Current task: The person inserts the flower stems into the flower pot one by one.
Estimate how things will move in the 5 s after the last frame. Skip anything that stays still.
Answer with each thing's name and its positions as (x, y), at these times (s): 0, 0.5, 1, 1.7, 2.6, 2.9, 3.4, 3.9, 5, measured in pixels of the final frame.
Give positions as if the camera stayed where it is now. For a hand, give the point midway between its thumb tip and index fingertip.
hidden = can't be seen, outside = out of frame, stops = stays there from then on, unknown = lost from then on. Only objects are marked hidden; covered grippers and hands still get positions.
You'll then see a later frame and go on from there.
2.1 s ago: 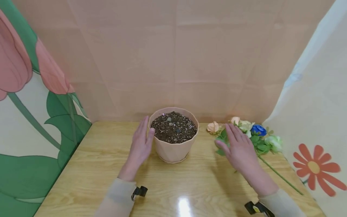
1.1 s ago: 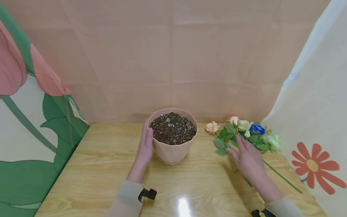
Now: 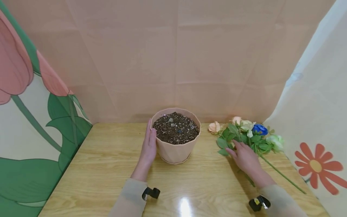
peach rose with leafy green stem: (215, 128) (216, 128) (212, 129) (211, 120) (210, 99) (210, 90) (211, 69) (213, 47) (178, 53)
right hand: (236, 144) (235, 150) (235, 152) (235, 146) (226, 134) (224, 130) (221, 118) (216, 102) (181, 96)

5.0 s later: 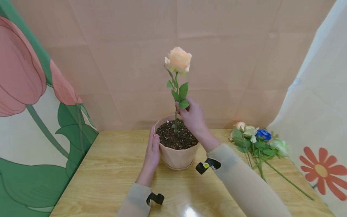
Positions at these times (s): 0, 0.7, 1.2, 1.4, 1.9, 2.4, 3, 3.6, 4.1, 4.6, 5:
peach rose with leafy green stem: (178, 63) (170, 69) (164, 77) (160, 80) (159, 81) (164, 81) (158, 82) (176, 71) (165, 78) (171, 76) (170, 78)
right hand: (182, 103) (176, 108) (174, 112) (174, 114) (174, 115) (174, 117) (174, 116) (177, 110) (173, 113) stops

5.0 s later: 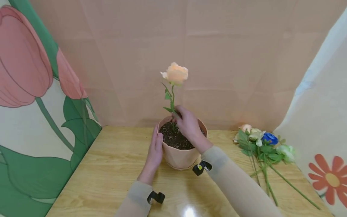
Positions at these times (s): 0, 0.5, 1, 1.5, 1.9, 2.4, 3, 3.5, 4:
peach rose with leafy green stem: (176, 76) (170, 77) (172, 76) (170, 74) (169, 74) (166, 73) stops
right hand: (178, 113) (179, 115) (179, 115) (179, 114) (179, 114) (179, 112) (197, 110) (214, 110) (196, 113)

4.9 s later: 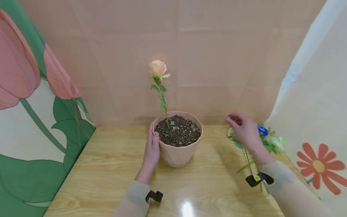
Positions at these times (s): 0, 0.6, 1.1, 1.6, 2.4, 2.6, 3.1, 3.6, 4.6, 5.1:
peach-pink rose with dark stem: hidden (238, 122) (238, 122) (239, 122) (246, 77) (243, 68) (221, 48) (183, 64) (173, 76) (172, 77)
right hand: (234, 117) (251, 139) (251, 147) (251, 150) (239, 118) (232, 110) (208, 96) (184, 104) (180, 112) (181, 113)

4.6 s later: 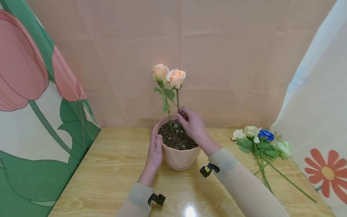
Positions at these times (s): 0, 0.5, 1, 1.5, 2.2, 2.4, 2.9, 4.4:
peach-pink rose with dark stem: (176, 79) (175, 80) (177, 80) (168, 80) stops
right hand: (183, 115) (184, 116) (183, 117) (183, 114) (192, 112) (202, 111) (227, 112) (271, 148)

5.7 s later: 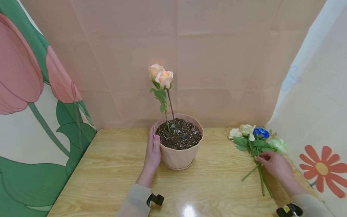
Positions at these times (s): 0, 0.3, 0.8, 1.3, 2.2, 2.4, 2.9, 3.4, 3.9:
pale green rose: (278, 146) (278, 146) (280, 147) (281, 147) (279, 145) (278, 143) (276, 130) (268, 108) (256, 83)
right hand: (265, 157) (266, 158) (268, 159) (268, 162) (267, 162) (268, 161) (271, 150) (260, 135) (246, 119)

